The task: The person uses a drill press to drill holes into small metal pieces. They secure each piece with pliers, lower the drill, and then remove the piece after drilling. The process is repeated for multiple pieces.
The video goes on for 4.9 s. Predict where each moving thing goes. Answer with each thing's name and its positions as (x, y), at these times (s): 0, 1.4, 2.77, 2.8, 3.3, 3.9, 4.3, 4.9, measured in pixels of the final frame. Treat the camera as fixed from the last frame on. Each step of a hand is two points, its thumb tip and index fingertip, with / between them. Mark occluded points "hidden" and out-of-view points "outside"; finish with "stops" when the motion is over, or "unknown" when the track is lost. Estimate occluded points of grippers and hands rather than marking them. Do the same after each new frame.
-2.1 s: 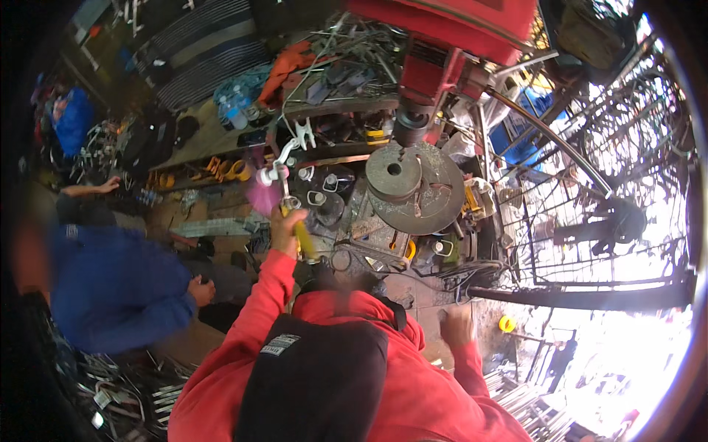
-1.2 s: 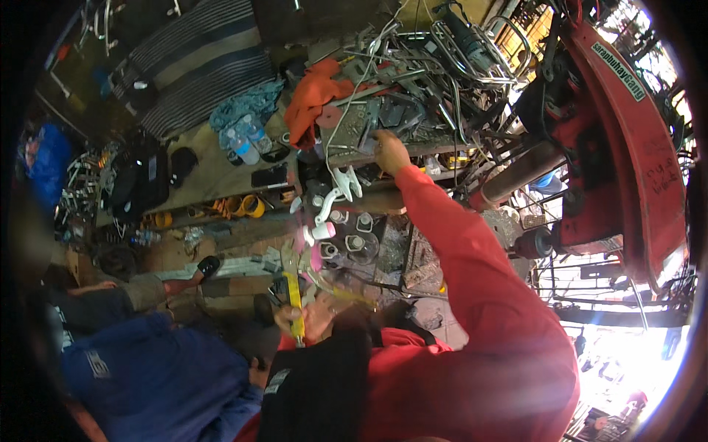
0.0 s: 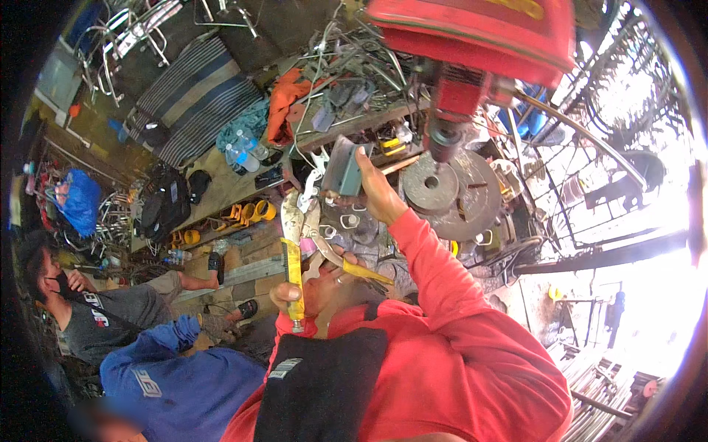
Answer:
yellow-handled locking pliers: (303, 254) (369, 248) (362, 242) (363, 242) (377, 246) (378, 251) (371, 250) (352, 246)
grey steel angle piece: (344, 168) (464, 251) (448, 203) (448, 200) (449, 203) (440, 204) (424, 194) (409, 199)
left hand: (292, 315)/(318, 272) (340, 285)/(384, 264) (316, 276)/(382, 277) (317, 275)/(382, 276) (350, 287)/(377, 265) (357, 288)/(380, 268) (348, 280)/(376, 258) (328, 273)/(357, 253)
right hand: (362, 150)/(336, 164) (473, 254)/(456, 222) (445, 207)/(421, 186) (447, 202)/(424, 181) (447, 202)/(424, 182) (435, 210)/(412, 195) (415, 198)/(392, 187) (397, 201)/(377, 187)

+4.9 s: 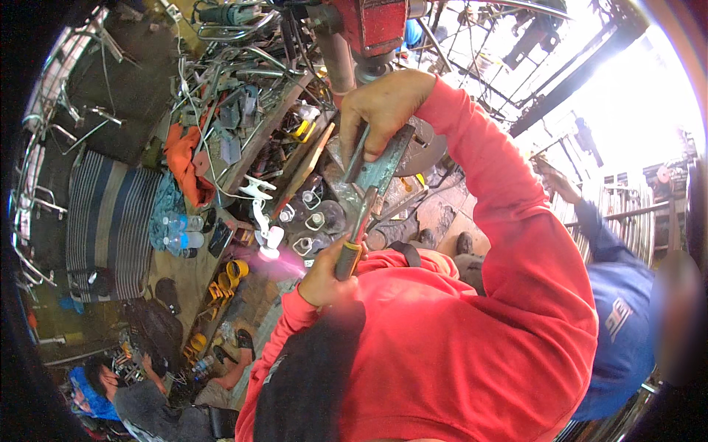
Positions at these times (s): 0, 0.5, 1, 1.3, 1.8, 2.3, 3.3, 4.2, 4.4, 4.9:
yellow-handled locking pliers: (355, 239) (364, 245) (392, 216) (384, 210) (382, 213) stops
grey steel angle piece: (379, 158) (398, 169) (409, 150) (389, 143) (385, 149) stops
left hand: (354, 278)/(364, 241) (357, 281)/(366, 249) (396, 256)/(392, 237) (395, 251)/(387, 221) (397, 258)/(388, 236) (384, 260)/(382, 244) (397, 258)/(385, 240) (392, 253)/(380, 240) (389, 247)/(379, 237) (384, 245)/(374, 230)
right hand: (378, 166)/(346, 167) (475, 130)/(454, 108) (374, 195)/(383, 183) (362, 193)/(374, 186) (370, 196)/(372, 193) (352, 210)/(371, 205) (358, 220)/(378, 211) (360, 218)/(374, 215) (358, 218)/(371, 214) (362, 228)/(374, 217)

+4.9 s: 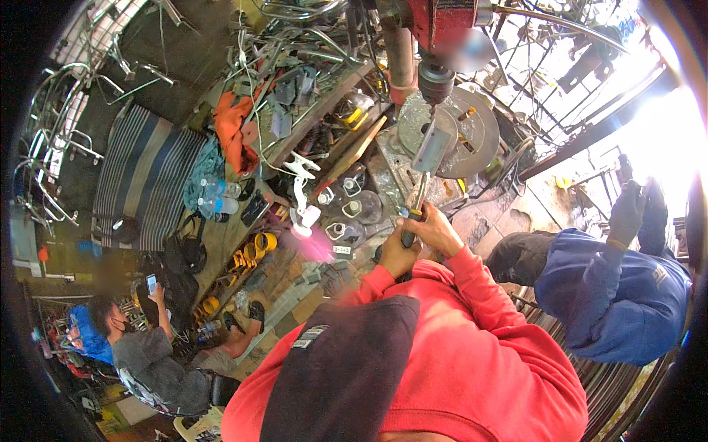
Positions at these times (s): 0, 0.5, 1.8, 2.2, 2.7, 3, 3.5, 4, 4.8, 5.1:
yellow-handled locking pliers: (416, 211) (417, 211) (450, 223) stops
grey steel angle piece: (430, 149) (424, 149) (446, 157) stops
left hand: (417, 243)/(410, 227) (426, 239)/(418, 234) (284, 103)/(279, 108) (284, 102)/(279, 108) (286, 101)/(277, 108) (280, 102)/(276, 103) (269, 116)/(269, 117) (300, 117)/(305, 118) (276, 108)/(269, 107) (279, 109)/(276, 109)
right hand: (399, 221)/(413, 213) (433, 227)/(430, 213) (433, 241)/(434, 242) (429, 241)/(432, 243) (430, 239)/(431, 241) (429, 239)/(431, 240) (429, 239)/(431, 241) (429, 239)/(430, 238) (431, 238)/(433, 235) (427, 237)/(428, 240)

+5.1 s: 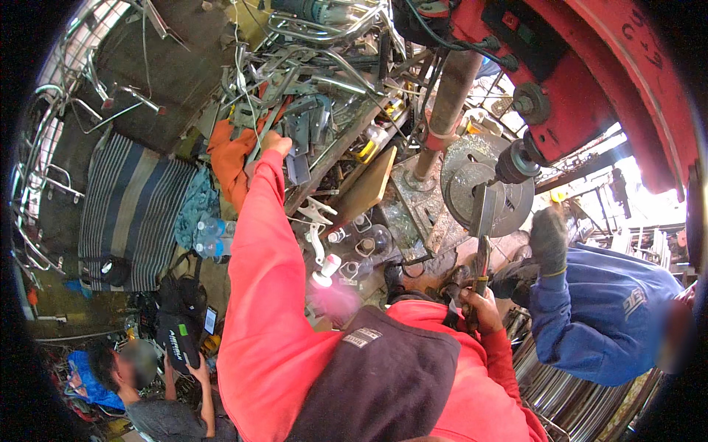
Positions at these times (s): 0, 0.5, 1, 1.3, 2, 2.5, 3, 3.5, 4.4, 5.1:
yellow-handled locking pliers: (481, 276) (481, 277) (480, 277) (479, 272) (470, 258) (452, 250) (464, 259) (459, 254) (451, 267) (441, 261)
grey steel angle piece: (483, 210) (482, 210) (481, 211) (480, 205) (466, 197) (454, 188) (467, 198) (458, 196) (443, 199) (443, 198)
grey steel angle piece: (297, 131) (288, 150) stops
left hand: (286, 143)/(282, 142) (270, 143)/(274, 133) (260, 151)/(259, 147) (382, 232)/(384, 228) (475, 309)/(462, 271) (465, 288)/(456, 283) (473, 290)/(466, 286) (475, 283)/(466, 277) (470, 286)/(463, 277) (455, 288)/(449, 284)
right hand: (464, 291)/(464, 292) (465, 291)/(464, 292) (462, 293)/(462, 289) (462, 289)/(463, 288) (466, 280)/(459, 276) (495, 328)/(488, 307) (520, 352)/(509, 336) (603, 351)/(588, 353) (612, 413)/(603, 423) (578, 398)/(582, 391)

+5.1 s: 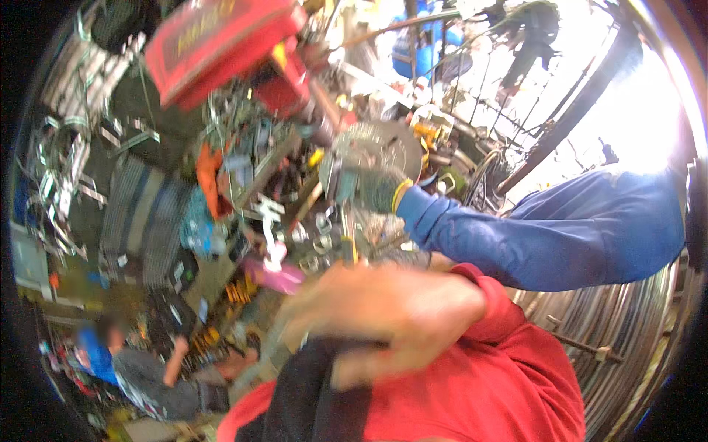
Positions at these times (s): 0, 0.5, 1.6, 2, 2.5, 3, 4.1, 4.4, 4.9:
yellow-handled locking pliers: (347, 241) (331, 232) (341, 227) (340, 228) (337, 230) (324, 227) (344, 275) (349, 292) (361, 331)
grey steel angle piece: (342, 183) (339, 179) (351, 176) (349, 175) (350, 175) (348, 176) (330, 232) (340, 257) (359, 303)
left hand: (364, 268)/(360, 264) (341, 259)/(338, 250) (346, 257)/(344, 247) (344, 257)/(343, 252) (341, 258)/(336, 245) (326, 251)/(316, 237) (353, 286)/(351, 284) (357, 307)/(355, 304) (376, 361)/(374, 359)
right hand: (346, 375)/(297, 338) (289, 437)/(247, 421) (289, 95)/(283, 80) (240, 55)/(226, 63) (266, 80)/(267, 70) (396, 56)/(404, 26) (375, 282)/(380, 276) (404, 288)/(409, 282) (486, 277)/(484, 279)

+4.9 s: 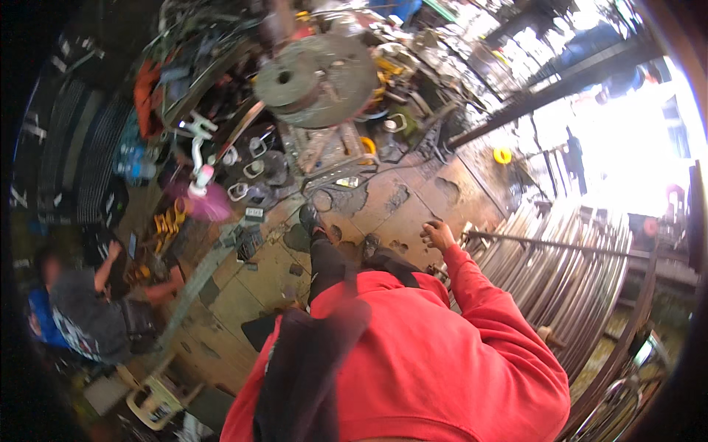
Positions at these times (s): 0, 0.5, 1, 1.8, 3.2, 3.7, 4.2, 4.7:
yellow-handled locking pliers: (287, 268) (298, 307) (302, 268) (305, 293) (316, 288) (305, 284) (302, 271) (300, 302)
grey steel angle piece: (287, 237) (303, 284) (305, 243) (296, 279) (297, 273) (286, 283) (282, 273) hidden
small wooden block: hidden hidden hidden hidden hidden (272, 239) (283, 231) (310, 228)
left hand: (303, 302)/(300, 299) (302, 317)/(300, 313) (307, 285)/(303, 283) (312, 305)/(310, 305) (324, 289)/(325, 288) (312, 277)/(317, 276) (308, 265)/(308, 262) (290, 298)/(294, 297)
right hand: (425, 226)/(423, 228) (422, 284)/(422, 284) (442, 267)/(439, 265) (445, 230)/(451, 225) (425, 214)/(427, 218) (315, 232)/(313, 228) (298, 225)/(293, 216) (340, 231)/(347, 216)

